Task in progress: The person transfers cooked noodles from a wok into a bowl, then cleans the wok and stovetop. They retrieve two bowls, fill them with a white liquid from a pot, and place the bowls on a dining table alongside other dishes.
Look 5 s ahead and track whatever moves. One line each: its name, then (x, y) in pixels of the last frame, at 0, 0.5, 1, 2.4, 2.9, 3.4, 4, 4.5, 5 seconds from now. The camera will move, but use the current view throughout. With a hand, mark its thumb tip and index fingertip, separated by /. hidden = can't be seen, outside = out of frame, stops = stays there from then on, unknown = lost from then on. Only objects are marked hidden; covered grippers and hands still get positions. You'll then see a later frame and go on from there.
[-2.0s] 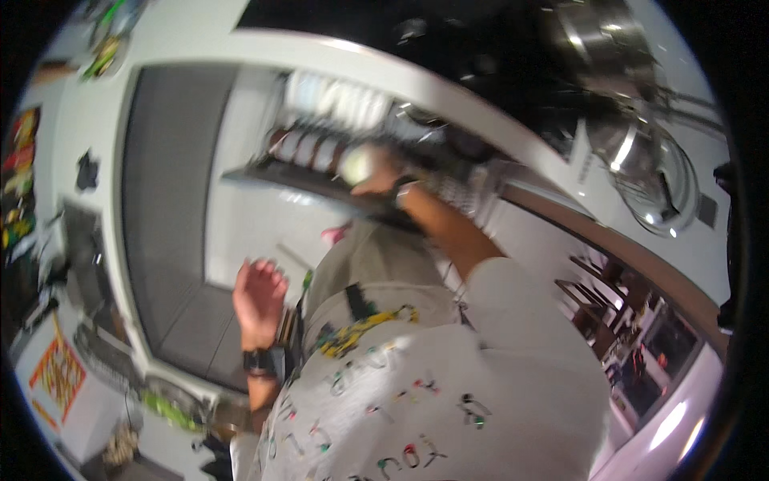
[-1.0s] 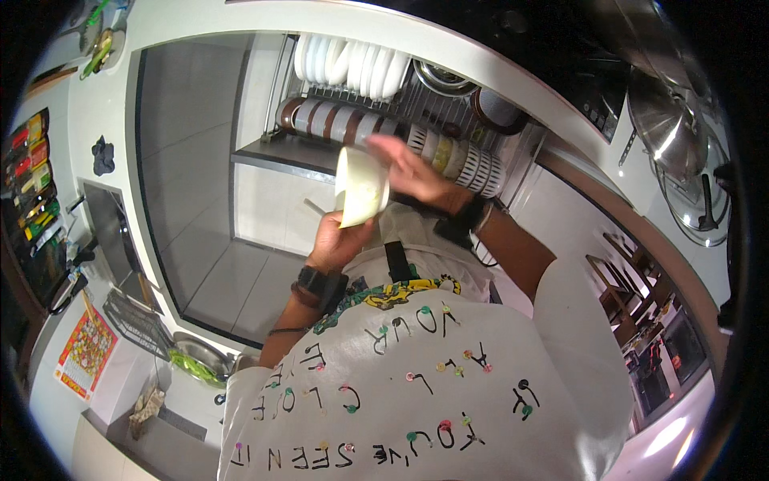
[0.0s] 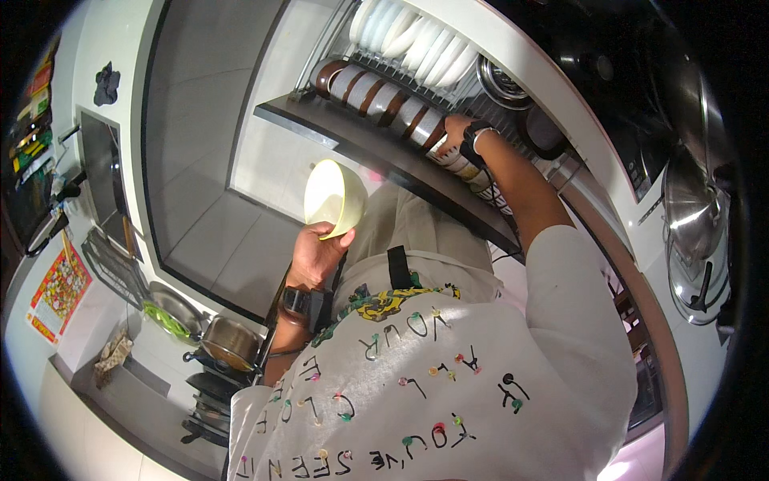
pale green bowl with yellow rim: (334, 198) (336, 199) (342, 187) (346, 189) (340, 193) (349, 188) (311, 153) (327, 160) (278, 213)
white bowl with yellow pattern: (474, 163) (474, 163) (474, 163) (469, 164) (474, 165) (478, 171) (475, 200) (408, 207) (280, 249)
steel ladle: hidden hidden hidden hidden hidden hidden hidden (652, 214) (633, 164)
left hand: (330, 224)/(339, 208) (331, 222)/(341, 206) (337, 215)/(346, 199) (342, 215)/(350, 198) (338, 219)/(346, 202) (343, 209)/(353, 191) (334, 166)/(372, 138) (333, 165)/(367, 146) (288, 226)/(301, 207)
right hand: (440, 156)/(454, 140) (449, 128)/(467, 105) (474, 179)/(475, 143) (464, 180)/(475, 136) (478, 179)/(483, 160) (476, 179)/(482, 161) (441, 212)/(483, 190) (552, 179)/(553, 164) (616, 166)/(624, 177)

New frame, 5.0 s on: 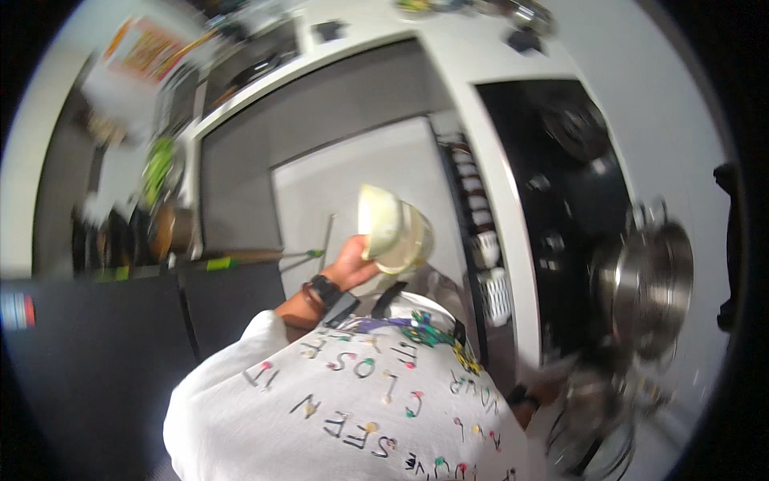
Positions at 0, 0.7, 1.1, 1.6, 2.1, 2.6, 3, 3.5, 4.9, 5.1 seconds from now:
pale green bowl with yellow rim: (380, 222) (326, 238) (323, 234) (325, 230) (312, 226) (264, 169) (240, 159) (208, 131) (190, 120) (204, 108)
white bowl with yellow pattern: (408, 238) (361, 249) (354, 245) (357, 243) (333, 237) (283, 165) (251, 140) (214, 113) (193, 103) (197, 102)
steel ladle: (564, 363) (562, 342) (557, 329) (542, 348) (510, 249) (280, 91) (210, 78) (160, 89) (144, 110) (140, 104)
steel basin of leafy greens: (162, 172) (162, 172) (162, 172) (162, 172) (162, 172) (162, 172) (162, 172) (162, 172) (158, 135) (156, 133)
left hand: (377, 234)/(394, 233) (333, 243)/(350, 237) (330, 238)/(345, 231) (332, 235)/(350, 229) (312, 235)/(323, 227) (263, 176)/(272, 167) (238, 161)/(245, 155) (204, 135)/(210, 130) (186, 124)/(192, 124) (197, 115)/(201, 117)
right hand: (548, 368)/(549, 379) (536, 349)/(545, 359) (535, 337)/(541, 348) (508, 366)/(508, 369) (486, 299)/(487, 314) (331, 116)/(338, 122) (261, 83)/(272, 90) (199, 94)/(210, 95) (176, 108)/(187, 102) (173, 97)/(183, 93)

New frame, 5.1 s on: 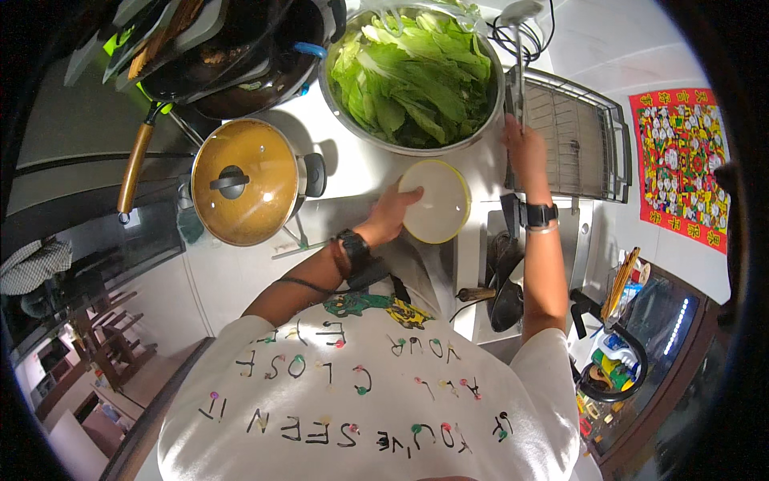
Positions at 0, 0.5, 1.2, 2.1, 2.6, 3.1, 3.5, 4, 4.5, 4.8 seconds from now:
pale green bowl with yellow rim: (434, 201) (493, 186) (476, 197) (212, 336) (185, 295) (180, 299) (179, 299) (180, 303) (183, 295) (193, 304)
white bowl with yellow pattern: (460, 180) (477, 157) (464, 173) stops
steel ladle: (520, 60) (616, 152) (577, 101) (183, 272) (152, 310) (151, 309) (153, 307) (157, 317) (154, 305) (165, 314)
steel basin of leafy greens: (411, 77) (388, 84) stops
amber glass pot lid with black knob: (244, 182) (244, 182) (244, 182) (244, 182) (243, 179) (245, 175) (241, 174) (230, 180) (347, 258) (422, 380)
left hand: (423, 186)/(425, 178) (473, 168)/(470, 164) (451, 176)/(450, 169) (175, 318)/(210, 296) (172, 295)/(185, 281) (195, 303)/(181, 286) (190, 306)/(181, 285) (172, 306)/(180, 288) (194, 306)/(183, 286) (189, 311)/(200, 296)
right hand: (509, 118)/(507, 138) (568, 204)/(561, 193) (548, 185)/(542, 175) (239, 303)/(246, 295) (227, 219)/(227, 203) (331, 185)/(335, 170) (240, 167)/(242, 147) (223, 159)/(229, 146) (364, 273)/(377, 259) (434, 401)/(443, 396)

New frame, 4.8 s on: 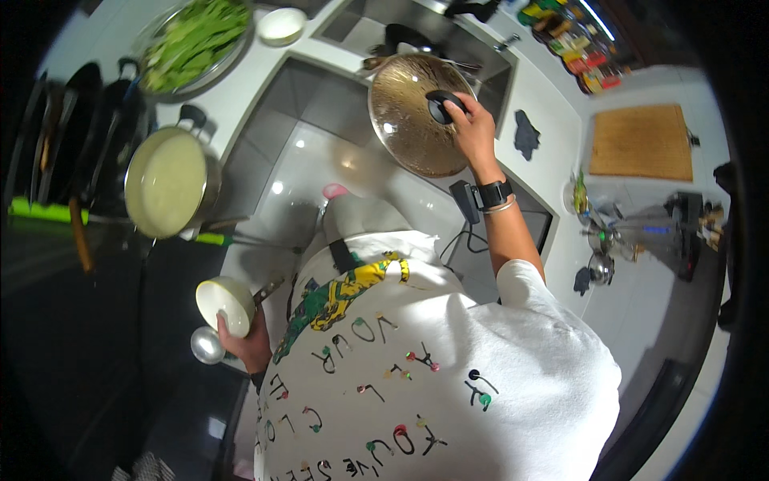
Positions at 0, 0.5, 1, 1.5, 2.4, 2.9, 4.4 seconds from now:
pale green bowl with yellow rim: (226, 305) (239, 275) (271, 254) (285, 246) (240, 261) (211, 241) (204, 255)
steel ladle: (211, 342) (233, 322) (252, 301) (256, 298) (182, 160) (176, 152) (177, 183)
amber glass pot lid with black knob: (423, 114) (490, 147) (526, 139) (530, 134) hidden hidden hidden
left hand: (224, 310)/(229, 296) (235, 282)/(242, 271) (265, 262)/(270, 254) (273, 256)/(275, 244) (206, 279)/(222, 252) (183, 271)/(192, 240) (181, 287)/(187, 254)
right hand: (446, 103)/(448, 99) (510, 138)/(509, 141) (539, 131)/(538, 133) (538, 122)/(551, 125) (233, 133)/(225, 131) (205, 122)/(206, 119) (210, 150)/(204, 149)

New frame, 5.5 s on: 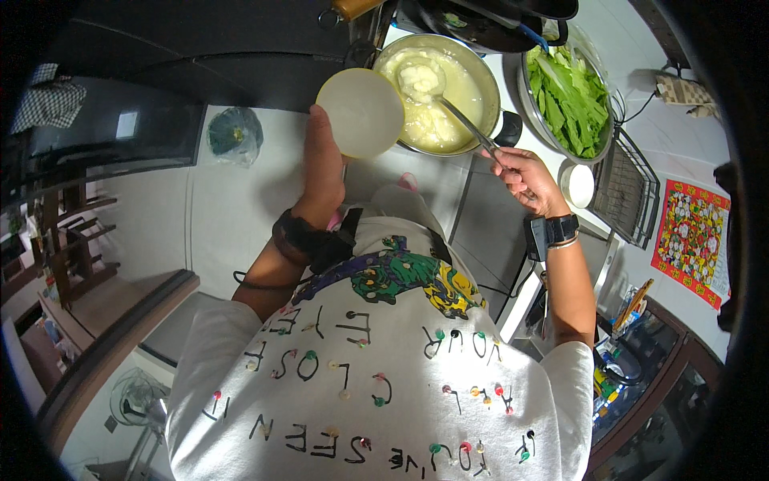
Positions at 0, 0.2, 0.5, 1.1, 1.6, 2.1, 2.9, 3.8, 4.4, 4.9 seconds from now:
pale green bowl with yellow rim: (359, 113) (366, 100) (385, 83) (437, 100) (387, 113) (344, 132) (373, 102) (423, 99) (345, 110) (347, 122)
steel ladle: (454, 111) (460, 117) (475, 118) (489, 129) (485, 105) (441, 122) (480, 121) (496, 114) (477, 113) (465, 122)
left hand: (313, 107)/(338, 105) (339, 94)/(327, 86) (401, 93)/(358, 63) (405, 83)/(417, 82) (338, 107)/(371, 100) (293, 136)/(327, 126) (331, 95)/(350, 93) (384, 93)/(401, 89) (297, 116)/(327, 104) (301, 127)/(326, 116)
right hand: (500, 154)/(485, 154) (504, 160)/(490, 160) (524, 171)/(510, 170) (521, 210)/(522, 197) (516, 163)/(509, 167) (468, 145)/(461, 151) (527, 170)/(513, 168) (534, 202)/(527, 199) (499, 160)/(496, 169) (508, 166)/(495, 166)

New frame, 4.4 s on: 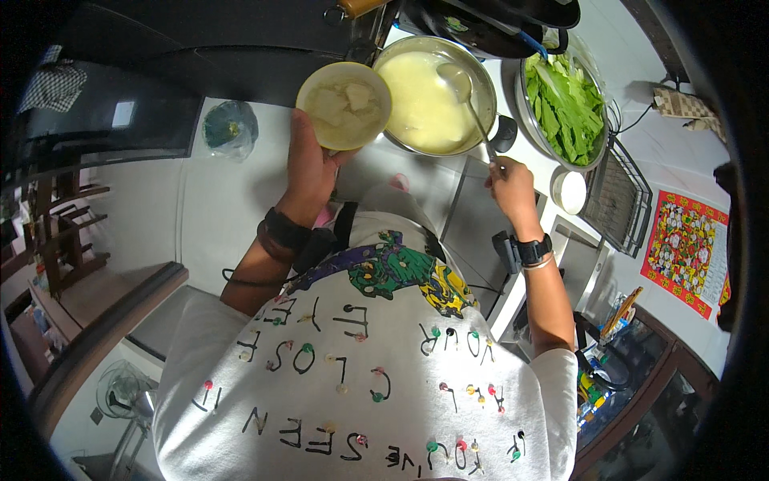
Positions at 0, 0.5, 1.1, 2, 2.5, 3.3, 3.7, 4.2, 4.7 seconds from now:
pale green bowl with yellow rim: (344, 106) (344, 118) (349, 115) (343, 116) (363, 107) (422, 97) (425, 97) (405, 116) (395, 174)
steel ladle: (473, 115) (460, 124) (459, 118) (439, 130) (461, 122) (480, 131) (501, 118) (485, 129) (449, 136)
left hand: (296, 110)/(326, 99) (299, 121)/(324, 111) (302, 119)/(329, 109) (297, 121)/(322, 112) (317, 106)/(340, 101) (380, 81)/(393, 80) (385, 84)/(401, 83) (359, 104)/(383, 102) (354, 152)/(380, 154)
right hand: (492, 163)/(489, 171) (501, 168)/(488, 168) (484, 162)/(480, 169) (480, 158)/(470, 161) (506, 168)/(493, 167) (533, 200)/(520, 202) (532, 202)/(523, 200) (503, 181)/(499, 181) (467, 176)/(479, 164)

